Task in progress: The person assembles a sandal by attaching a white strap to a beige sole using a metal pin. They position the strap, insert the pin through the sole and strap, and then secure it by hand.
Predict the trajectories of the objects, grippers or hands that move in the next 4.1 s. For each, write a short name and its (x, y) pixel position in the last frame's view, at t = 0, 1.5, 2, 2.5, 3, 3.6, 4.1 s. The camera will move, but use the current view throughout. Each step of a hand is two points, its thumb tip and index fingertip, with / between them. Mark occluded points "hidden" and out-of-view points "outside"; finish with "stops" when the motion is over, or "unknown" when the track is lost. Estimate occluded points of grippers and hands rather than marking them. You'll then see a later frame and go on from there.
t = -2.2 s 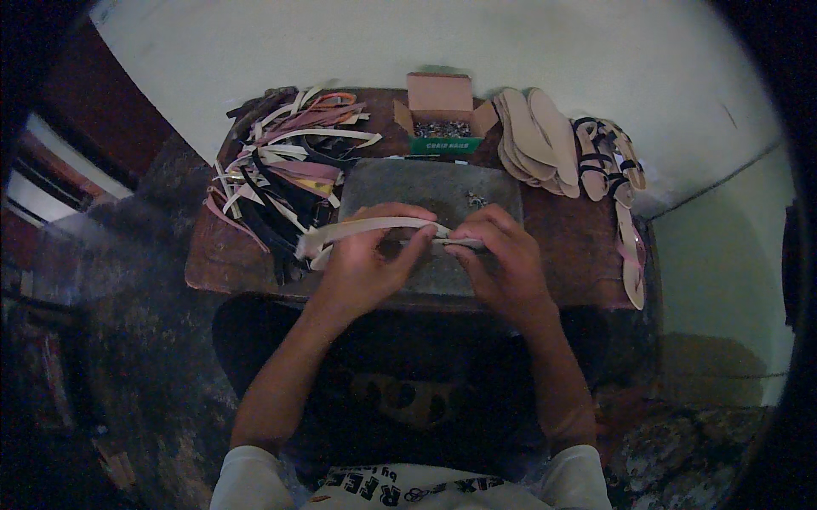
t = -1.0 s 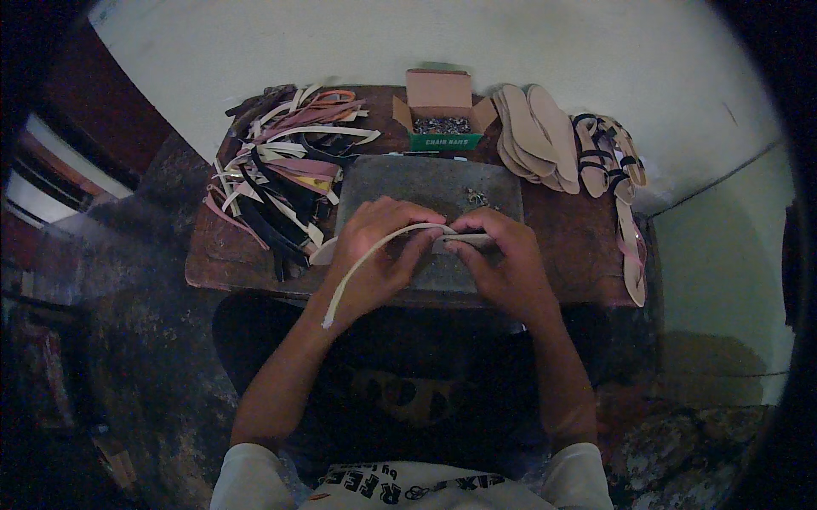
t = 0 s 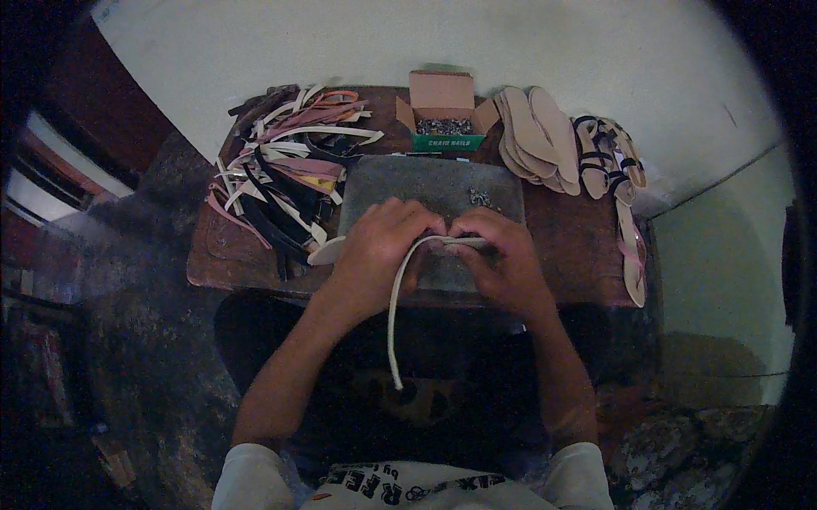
beige sandal sole: (408, 244) (408, 249) (416, 270) (408, 259) (407, 245) stops
white strap: (393, 297) (470, 305) (413, 157) (502, 234) (428, 202) (427, 196) (418, 207)
metal pin: hidden hidden (443, 226) (440, 228) (419, 214) (394, 198) hidden
left hand: (416, 250)/(436, 230) (436, 240)/(439, 224) (445, 238)/(437, 229) (438, 237)/(428, 220) (402, 204)/(390, 197) (403, 205)/(387, 200) (396, 205)/(383, 196)
right hand: (452, 249)/(457, 232) (455, 243)/(461, 225) (453, 230)/(469, 193) (496, 228)/(523, 204) (463, 215)/(467, 206) (456, 227)/(456, 196) (448, 235)/(461, 213)

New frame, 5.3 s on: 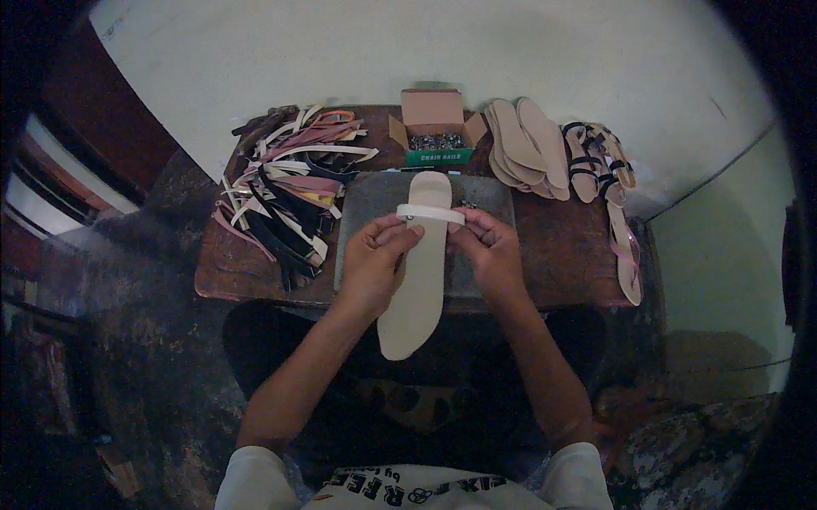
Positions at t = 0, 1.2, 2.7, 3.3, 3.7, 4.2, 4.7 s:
beige sandal sole: (423, 270) (421, 267) (426, 269) (435, 265) (457, 261) (449, 275) (447, 272)
white strap: (431, 212) (426, 193) (439, 212) (435, 225) (444, 250) (428, 269) (423, 268)
metal pin: (410, 218) (411, 214) (411, 221) (420, 235) (425, 245) (415, 273) hidden
left hand: (418, 229)/(406, 218) (419, 229)/(401, 220) (422, 230)/(402, 220) (426, 241)/(405, 230) (393, 227)/(387, 195) (415, 257)/(421, 244) (416, 256)/(422, 240)
right hand: (452, 225)/(447, 214) (454, 221)/(443, 219) (459, 223)/(463, 210) (451, 228)/(456, 206) (455, 233)/(457, 211) (439, 254)/(439, 241) (442, 244)/(439, 234)

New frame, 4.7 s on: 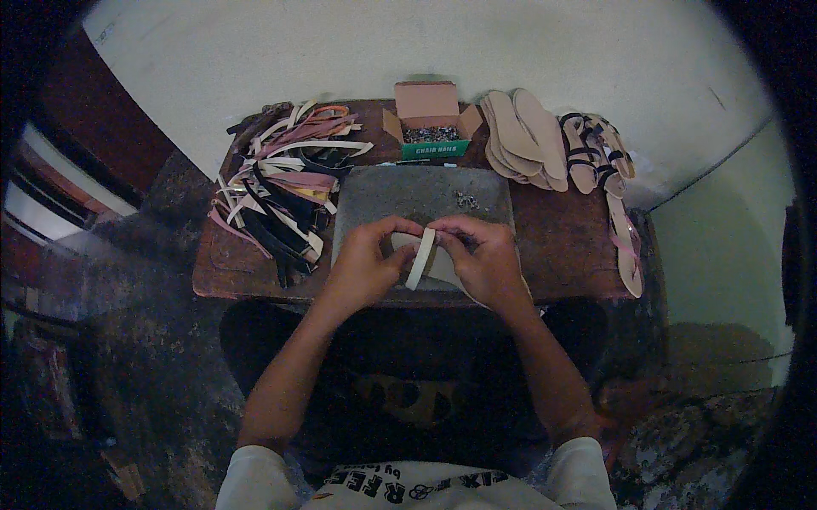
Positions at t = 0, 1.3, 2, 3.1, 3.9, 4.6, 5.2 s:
white strap: (420, 261) (416, 270) (407, 254) (403, 256) (416, 261) (417, 258) (413, 250)
right hand: (439, 237)/(436, 227) (431, 243)/(431, 237) (436, 244)/(429, 221) (438, 247)/(437, 221) (436, 276)/(424, 221) (481, 219)/(483, 206) (481, 209)/(481, 198)

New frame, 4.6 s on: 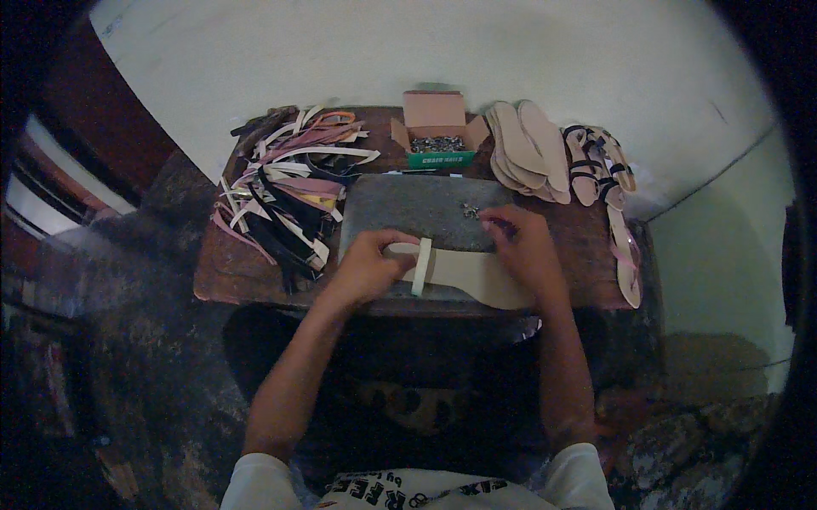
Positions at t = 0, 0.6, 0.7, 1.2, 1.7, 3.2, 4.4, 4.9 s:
beige sandal sole: (462, 272) (459, 266) (460, 267) (459, 266) (460, 263) (454, 248) stops
white strap: (420, 268) (417, 260) (418, 260) (419, 260) (421, 260) (429, 252) (451, 257) (452, 258)
metal pin: hidden (476, 215) (477, 215) (479, 210) (484, 202) (439, 241) (438, 235) (438, 235)
left hand: (413, 262)/(416, 248) (409, 255)/(409, 241) (410, 255)/(410, 242) (413, 255)/(412, 241) (414, 252)/(414, 239) (418, 246)/(416, 229) (430, 246)/(429, 227) (429, 248)/(430, 226)
right hand: (485, 230)/(486, 217) (484, 220)/(484, 208) (483, 219)/(483, 210) (486, 213)/(486, 208) (484, 207)/(485, 201) (450, 251)/(442, 239) (455, 245)/(450, 230) (455, 245)/(451, 230)

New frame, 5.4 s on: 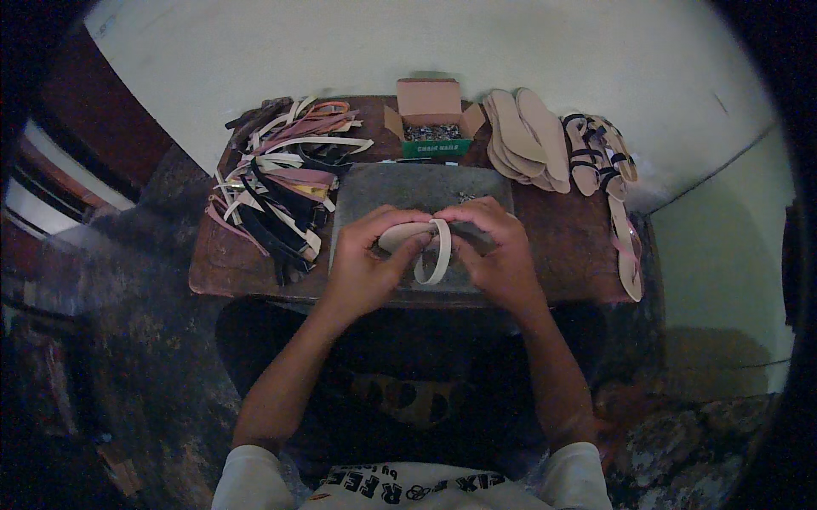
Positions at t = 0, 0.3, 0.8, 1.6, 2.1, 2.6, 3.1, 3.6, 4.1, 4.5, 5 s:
white strap: (443, 255) (436, 254) (435, 255) (431, 258) (428, 260) (426, 261) (429, 261) (427, 264) (426, 263) (431, 261) (432, 260)
right hand: (451, 242)/(445, 215) (446, 243)/(444, 219) (447, 242)/(445, 221) (445, 240)/(445, 227) (442, 241)/(443, 231) (441, 241)/(443, 231) (446, 248)/(446, 228) (447, 252)/(446, 234) (445, 251)/(445, 236) (449, 245)/(448, 230) (452, 245)/(449, 229)

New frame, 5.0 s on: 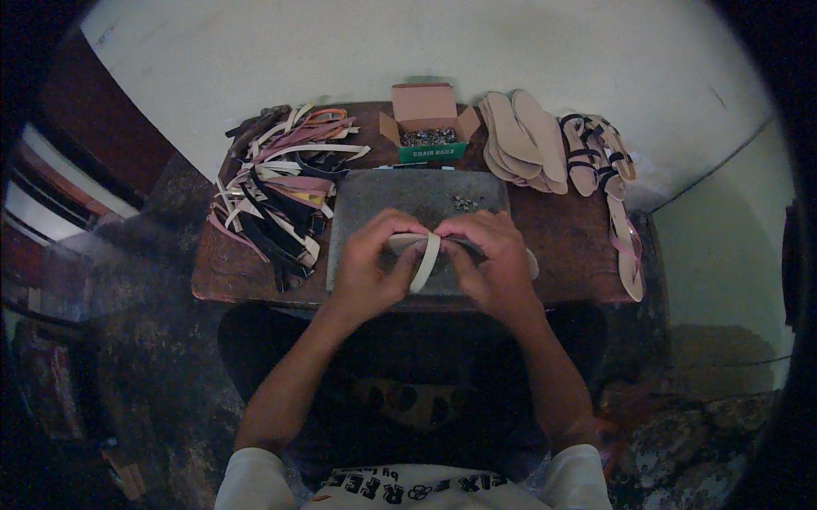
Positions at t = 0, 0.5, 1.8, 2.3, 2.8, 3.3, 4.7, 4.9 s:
beige sandal sole: (458, 242) (459, 247) (457, 243) (455, 238) (458, 240) (455, 245) (451, 260) (451, 263)
white strap: (428, 264) (427, 267) (436, 264) (433, 258) (437, 262) (442, 253) (447, 259) (447, 260)
left hand: (417, 248)/(420, 234) (423, 249)/(423, 234) (427, 250)/(420, 228) (420, 246)/(416, 224) (423, 247)/(418, 228) (426, 242)/(416, 223) (434, 244)/(425, 226) (434, 245)/(425, 227)
right hand: (447, 249)/(443, 233) (446, 254)/(444, 235) (449, 246)/(445, 226) (446, 241)/(443, 224) (447, 243)/(446, 227) (453, 233)/(445, 214) (453, 235)/(449, 225) (452, 237)/(448, 227)

